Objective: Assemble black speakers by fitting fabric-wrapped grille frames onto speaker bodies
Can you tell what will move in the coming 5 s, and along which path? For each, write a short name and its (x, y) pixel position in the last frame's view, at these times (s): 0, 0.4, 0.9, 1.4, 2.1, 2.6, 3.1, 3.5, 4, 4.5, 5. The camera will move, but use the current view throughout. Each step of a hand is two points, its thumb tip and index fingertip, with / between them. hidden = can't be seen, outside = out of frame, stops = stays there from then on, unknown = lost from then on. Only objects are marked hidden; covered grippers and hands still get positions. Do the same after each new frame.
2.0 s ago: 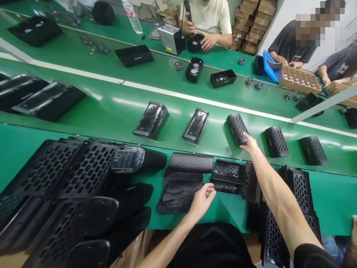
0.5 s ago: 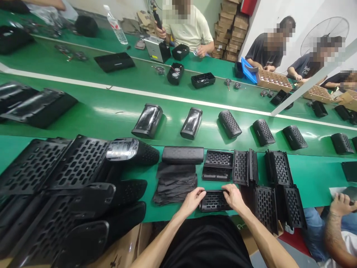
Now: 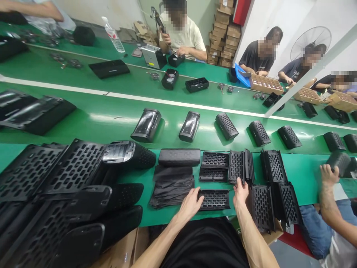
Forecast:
black perforated grille frame: (236, 167) (237, 169) (213, 202) (214, 202) (213, 204) hidden hidden hidden hidden hidden hidden
black perforated grille frame: hidden hidden (236, 164) (236, 164) (219, 184) (215, 201) (215, 201) (215, 201) (213, 201) (212, 197) (213, 194)
black fabric sheet: hidden hidden hidden hidden hidden (179, 183) (180, 186) (211, 204) (213, 203) (212, 198) (212, 196)
left hand: (202, 196)/(201, 188) (201, 192)/(201, 188) (200, 195)/(200, 194) (199, 197)/(196, 192) (196, 197)/(196, 192) (180, 173)/(181, 174) (188, 187)/(190, 191) (196, 200)/(197, 202) (200, 200)/(198, 199) (197, 190)/(192, 195) (194, 189)/(191, 191)
right hand: (239, 178)/(242, 180) (239, 180)/(240, 181) (226, 198)/(228, 192) unknown

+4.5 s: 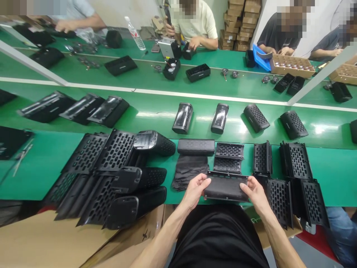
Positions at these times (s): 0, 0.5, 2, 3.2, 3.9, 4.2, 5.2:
black perforated grille frame: (226, 186) (226, 184) (226, 172) (184, 157) (208, 154) hidden hidden
black fabric sheet: (225, 188) (226, 185) (227, 172) (185, 158) (209, 154) hidden hidden
black speaker body: (219, 118) (219, 118) (219, 118) hidden (233, 129) (211, 154) (202, 146)
left hand: (212, 179)/(207, 183) (208, 177)/(206, 178) (204, 168)/(208, 170) (174, 146)/(196, 145) (193, 151)/(209, 146) unknown
right hand: (240, 183)/(244, 183) (246, 177)/(247, 179) (247, 164)/(242, 164) unknown

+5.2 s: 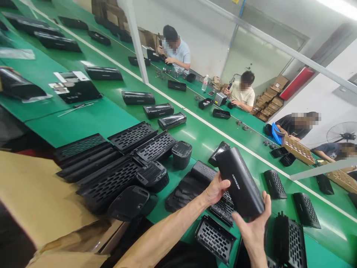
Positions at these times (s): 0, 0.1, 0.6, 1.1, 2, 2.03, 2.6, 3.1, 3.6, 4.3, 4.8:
black perforated grille frame: hidden hidden hidden hidden hidden hidden hidden (237, 212) (235, 198) (251, 171) (259, 177)
black speaker body: (240, 183) (243, 182) (251, 192) (249, 197) (245, 205) (244, 205) (248, 205) (239, 202) (235, 196) (250, 172) (258, 178)
left hand: (231, 184)/(234, 169) (231, 182)/(234, 167) (227, 185)/(236, 154) (224, 190)/(228, 168) (222, 207)/(223, 176) (222, 209)/(223, 176) (221, 209)/(224, 178) (220, 192)/(219, 174) (215, 187)/(216, 175) (194, 194)/(191, 198) (198, 200)/(197, 205)
right hand: (240, 208)/(270, 193) (240, 206)/(268, 195) (254, 215)/(271, 196) unknown

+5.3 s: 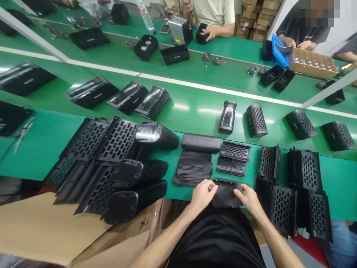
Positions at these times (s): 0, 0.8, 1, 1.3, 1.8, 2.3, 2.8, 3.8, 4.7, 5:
black perforated grille frame: (227, 192) (229, 191) (228, 192) (226, 189) (226, 186) (226, 185) (226, 185) (230, 183) (231, 179) (226, 179)
black fabric sheet: (226, 197) (229, 195) (228, 195) (226, 191) (226, 187) (226, 187) (226, 186) (229, 184) (231, 180) (226, 180)
left hand: (215, 186)/(214, 191) (215, 189)/(212, 186) (214, 186)/(211, 187) (214, 180)/(212, 180) (212, 176)/(212, 173) (211, 176)/(211, 169) (210, 176)/(212, 167) (211, 179)/(214, 164) (209, 175)/(215, 163) (215, 155)/(227, 171)

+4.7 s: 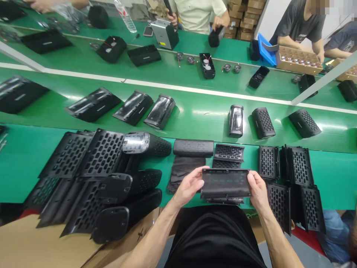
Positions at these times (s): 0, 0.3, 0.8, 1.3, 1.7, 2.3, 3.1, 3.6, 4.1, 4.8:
black perforated grille frame: (225, 183) (221, 183) (199, 163) (188, 159) (206, 156) (215, 165) hidden hidden (240, 169) (230, 173)
black fabric sheet: (225, 184) (221, 185) (200, 164) (185, 159) (203, 157) hidden hidden hidden hidden hidden
black speaker body: (236, 121) (236, 121) (228, 117) (224, 116) (234, 131) (215, 168) (212, 156) (220, 166) (247, 168) (222, 165)
left hand: (202, 181)/(208, 168) (208, 160)/(221, 175) (185, 151)/(209, 156) (165, 154)/(194, 145) (186, 158)/(204, 150) (201, 168)/(219, 149) (201, 160)/(212, 137) (186, 170)/(188, 110) (198, 158)/(218, 137) (197, 182)/(191, 141)
right hand: (249, 174)/(247, 177) (240, 169)/(240, 174) unknown

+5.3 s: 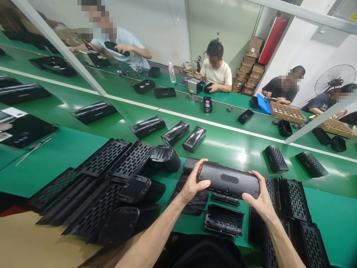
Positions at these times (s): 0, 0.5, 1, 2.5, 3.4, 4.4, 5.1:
black perforated grille frame: (224, 221) (224, 221) (224, 221) (224, 221) (226, 223) (223, 213) (224, 211)
black perforated grille frame: (226, 194) (226, 185) (227, 184) (249, 152) stops
black fabric sheet: hidden hidden hidden (194, 196) (225, 224) (222, 215) (223, 214)
black speaker body: (229, 181) (226, 183) (227, 183) (248, 153) stops
left hand: (209, 182)/(208, 160) (208, 176)/(209, 168) (208, 180)/(207, 167) (198, 189)/(198, 195) (214, 208)/(214, 208) (210, 198)/(210, 195) (209, 197)/(210, 191)
right hand: (243, 192)/(250, 173) (242, 190)/(245, 176) (242, 190)/(244, 179) (220, 188)/(220, 189) (241, 220)/(243, 220) (240, 206)/(241, 213) (243, 208)/(242, 212)

